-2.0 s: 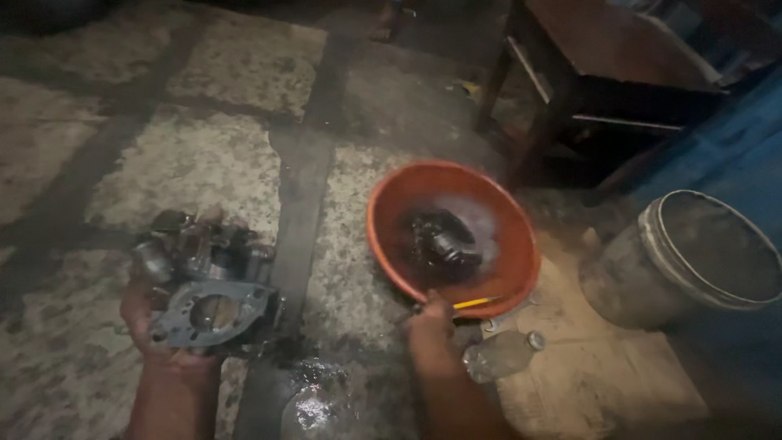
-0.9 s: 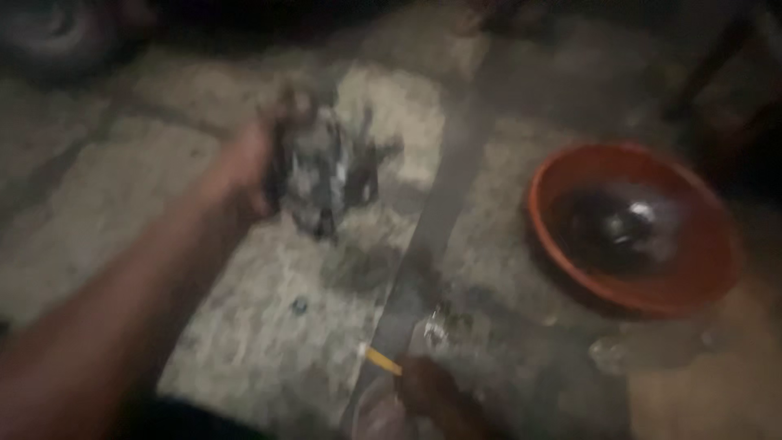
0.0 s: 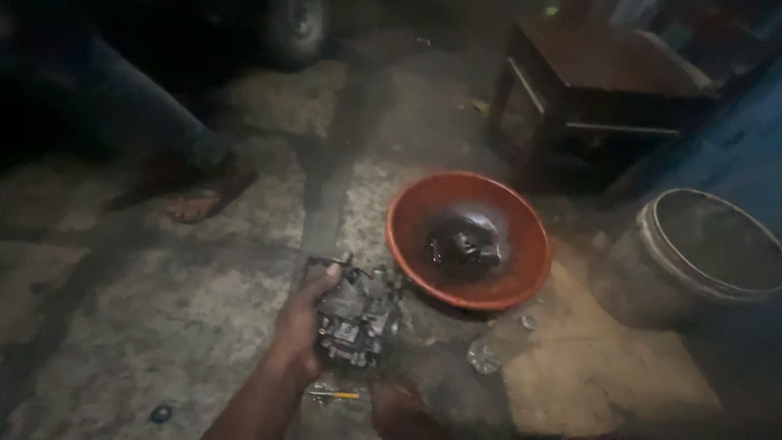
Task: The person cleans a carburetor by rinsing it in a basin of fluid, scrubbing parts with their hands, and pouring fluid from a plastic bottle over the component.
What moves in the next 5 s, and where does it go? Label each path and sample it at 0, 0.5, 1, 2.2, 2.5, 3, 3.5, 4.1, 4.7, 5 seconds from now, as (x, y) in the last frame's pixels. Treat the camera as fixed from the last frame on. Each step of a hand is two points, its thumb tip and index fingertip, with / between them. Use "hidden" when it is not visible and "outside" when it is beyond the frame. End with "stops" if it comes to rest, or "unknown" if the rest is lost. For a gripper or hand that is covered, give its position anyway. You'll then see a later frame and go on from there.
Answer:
metal carburetor: (357, 313) (338, 291) (360, 316) (362, 316) (364, 321) (369, 333) (370, 334) (374, 334) (375, 321) (379, 317)
orange plastic basin: (469, 241) (529, 278) (437, 318) (362, 334) stops
yellow and green screwdriver: (348, 396) outside stops
clear plastic bottle: (500, 343) (500, 343) (500, 343) (520, 377) (501, 369) (414, 325) (180, 327) (181, 349) hidden (51, 391)
left hand: (336, 266)/(355, 273) (293, 256)/(323, 254) (323, 280)/(348, 282) (319, 289)/(336, 286) (315, 290)/(333, 291) (339, 303)/(342, 302) (353, 311)/(351, 304) (351, 303)/(363, 302) (346, 292)/(378, 293) (342, 297)/(376, 297)
right hand: (417, 297)/(398, 309) (505, 322)/(482, 328) (441, 389)/(431, 391) (546, 349)/(567, 329) (532, 332)/(550, 308) (482, 262)/(479, 241) (400, 324)/(376, 313) (372, 314)/(342, 304) (387, 300)/(366, 289) (389, 296)/(372, 282)

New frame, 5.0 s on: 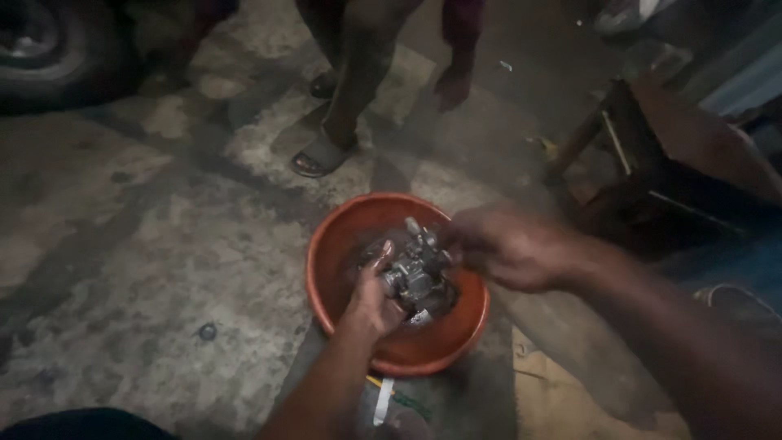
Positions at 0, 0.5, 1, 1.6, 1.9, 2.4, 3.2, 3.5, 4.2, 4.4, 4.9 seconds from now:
metal carburetor: (415, 274) (418, 280) (403, 272) (411, 267) (411, 259) (401, 256) (414, 290) (408, 285) (399, 279) (396, 276) (386, 271)
clear plastic bottle: (568, 336) (566, 337) (544, 342) (554, 358) (545, 360) (538, 358) (548, 358) (548, 357) (540, 357) (543, 365) (524, 377)
left hand: (385, 245)/(416, 254) (408, 260)/(412, 250) (369, 248)/(406, 248) (375, 248)/(407, 251) (379, 253)/(410, 247) (358, 238)/(410, 238) (397, 266)/(416, 268) (395, 269)/(408, 264) (362, 259)/(404, 261) (366, 255)/(404, 257) (359, 255)/(392, 255)
right hand: (453, 260)/(435, 242) (456, 260)/(438, 247) (439, 267)/(421, 248) (439, 278)/(422, 268) (438, 290)/(424, 284) (439, 278)/(421, 268) (446, 265)/(425, 252) (455, 271)/(438, 263) (447, 274)/(429, 257) (438, 281)/(421, 266) (420, 297)/(415, 292)

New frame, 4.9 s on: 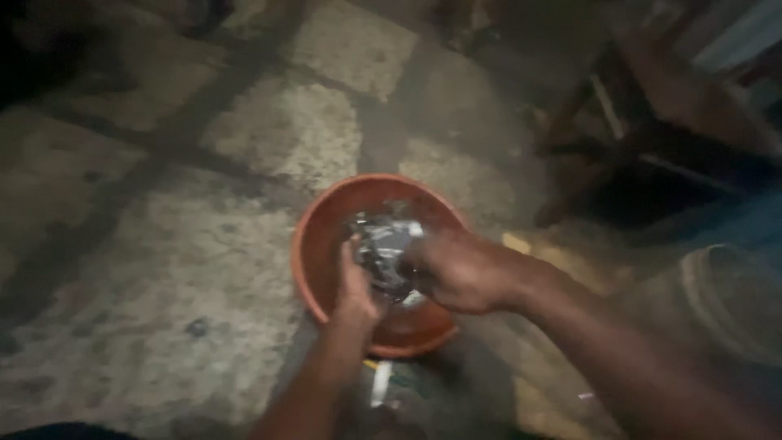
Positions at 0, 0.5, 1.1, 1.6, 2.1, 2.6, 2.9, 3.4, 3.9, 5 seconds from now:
metal carburetor: (386, 253) (414, 262) (411, 264) (398, 266) (402, 257) (404, 258) (400, 255) (390, 249) (407, 254) (388, 251)
clear plastic bottle: (532, 354) (580, 333) (579, 313) (589, 323) (587, 328) (588, 335) (575, 349) (539, 359) (572, 325) (552, 334)
left hand: (357, 239)/(391, 237) (365, 246)/(402, 242) (378, 241)/(405, 246) (352, 239)/(399, 242) (346, 242)/(399, 238) (358, 243)/(402, 245) (355, 237)/(403, 235) (360, 234)/(403, 236) (373, 246)/(402, 246) (362, 237)/(393, 233)
right hand: (419, 281)/(414, 276) (448, 247)/(424, 229) (455, 238)/(436, 227) (459, 242)/(431, 228) (446, 259)/(416, 247) (463, 259)/(434, 249) (448, 274)/(425, 260) (425, 291)/(409, 284) (442, 241)/(416, 219) (442, 260)/(429, 247)

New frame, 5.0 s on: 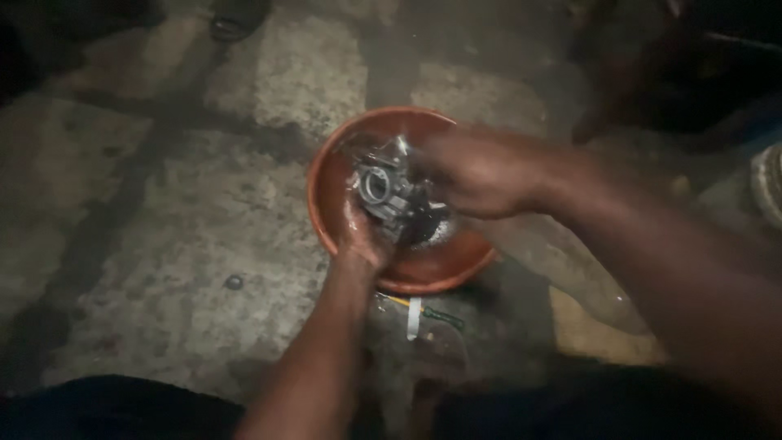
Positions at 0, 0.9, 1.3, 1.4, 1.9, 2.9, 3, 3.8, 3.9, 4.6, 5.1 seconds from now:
metal carburetor: (389, 189) (411, 189) (411, 187) (406, 190) (394, 190) (434, 196) (434, 195) (418, 191) (426, 194) (422, 191) (423, 169)
clear plastic bottle: (565, 263) (575, 258) (578, 256) (575, 254) (571, 261) (568, 267) (565, 263) (598, 259) (602, 268) (575, 273) (558, 287)
left hand: (358, 177)/(392, 169) (374, 169)/(404, 165) (375, 168)/(401, 168) (371, 167)/(400, 167) (376, 181)/(404, 172) (460, 216)/(432, 169) (455, 215)/(431, 171) (397, 175)/(416, 171) (390, 170)/(416, 167) (417, 164)/(417, 169) (403, 162)/(422, 163)
right hand: (433, 192)/(420, 180) (489, 175)/(470, 174) (485, 182)/(465, 181) (487, 181)/(466, 181) (467, 195)/(447, 185) (475, 216)/(470, 209) (471, 222)/(469, 211) (507, 183)/(486, 177) (502, 183)/(481, 176) (485, 204)/(467, 201) (462, 221)/(453, 217)

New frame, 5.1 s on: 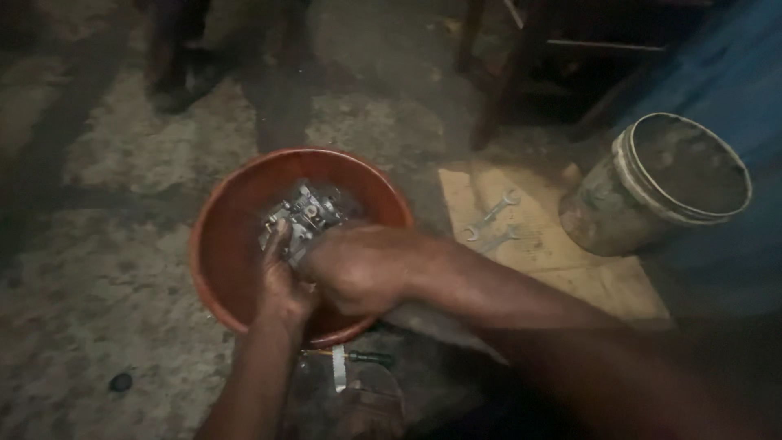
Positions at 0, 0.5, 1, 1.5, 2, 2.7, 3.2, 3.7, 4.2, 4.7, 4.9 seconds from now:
metal carburetor: (305, 224) (293, 234) (285, 221) (300, 236) (307, 231) (319, 238) (328, 242) (323, 232) (306, 216) (309, 221) (320, 225)
clear plastic bottle: (440, 328) (426, 315) (417, 292) (420, 288) (424, 281) (441, 291) (438, 279) (427, 265) stops
left hand: (280, 222)/(305, 216) (299, 231)/(306, 229) (298, 226)/(308, 220) (279, 218)/(307, 210) (292, 215)/(308, 212) (288, 227)/(309, 227) (299, 229)/(322, 231) (301, 210)/(322, 214) (271, 205)/(306, 204) (277, 205)/(303, 206) (287, 208)/(314, 209)
right hand: (333, 282)/(326, 278) (328, 288)/(327, 284) (339, 254)/(325, 251) (339, 244)/(335, 242) (342, 236)/(331, 232) (339, 265)/(332, 250) (363, 231)/(349, 231) (349, 223)/(342, 223) (348, 193)/(328, 189) (344, 200)/(333, 201) (349, 202)/(334, 199)

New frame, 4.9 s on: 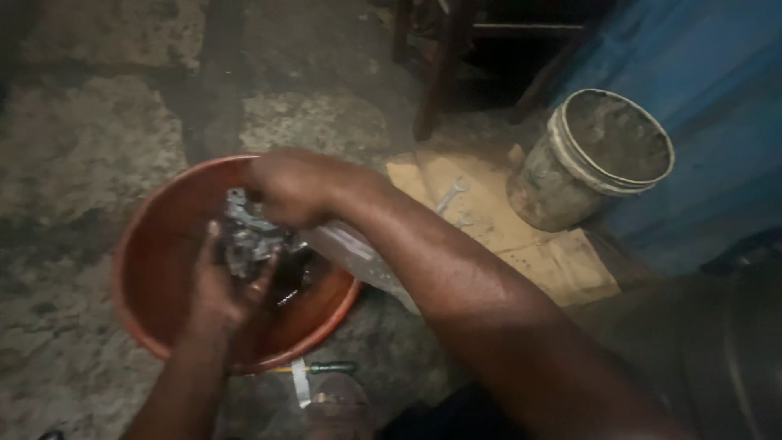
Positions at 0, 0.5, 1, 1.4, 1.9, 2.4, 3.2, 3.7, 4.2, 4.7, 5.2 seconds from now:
metal carburetor: (253, 235) (243, 246) (237, 236) (233, 235) (252, 245) (228, 236) (262, 236) (260, 235) (254, 236) (241, 232) (241, 234)
clear plastic bottle: (360, 262) (345, 267) (355, 277) (338, 273) (363, 268) (345, 273) (375, 249) (373, 247) (398, 215) (389, 240) (379, 242)
left hand: (210, 221)/(244, 218) (211, 226)/(245, 223) (207, 234)/(234, 230) (207, 231)/(234, 227) (234, 244)/(244, 235) (198, 237)/(242, 235) (258, 252)/(257, 235) (252, 262)/(230, 215) (237, 251)/(244, 224) (206, 245)/(238, 221) (193, 229)/(245, 216)
right hand: (271, 207)/(256, 205) (248, 212)/(237, 216) (247, 243)/(234, 239) (250, 235)/(237, 231) (265, 220)/(247, 220) (257, 228)/(242, 227) (275, 200)/(254, 192) (279, 205)/(268, 203) (274, 200)/(258, 202) (236, 228)/(224, 222) (242, 229)/(226, 226)

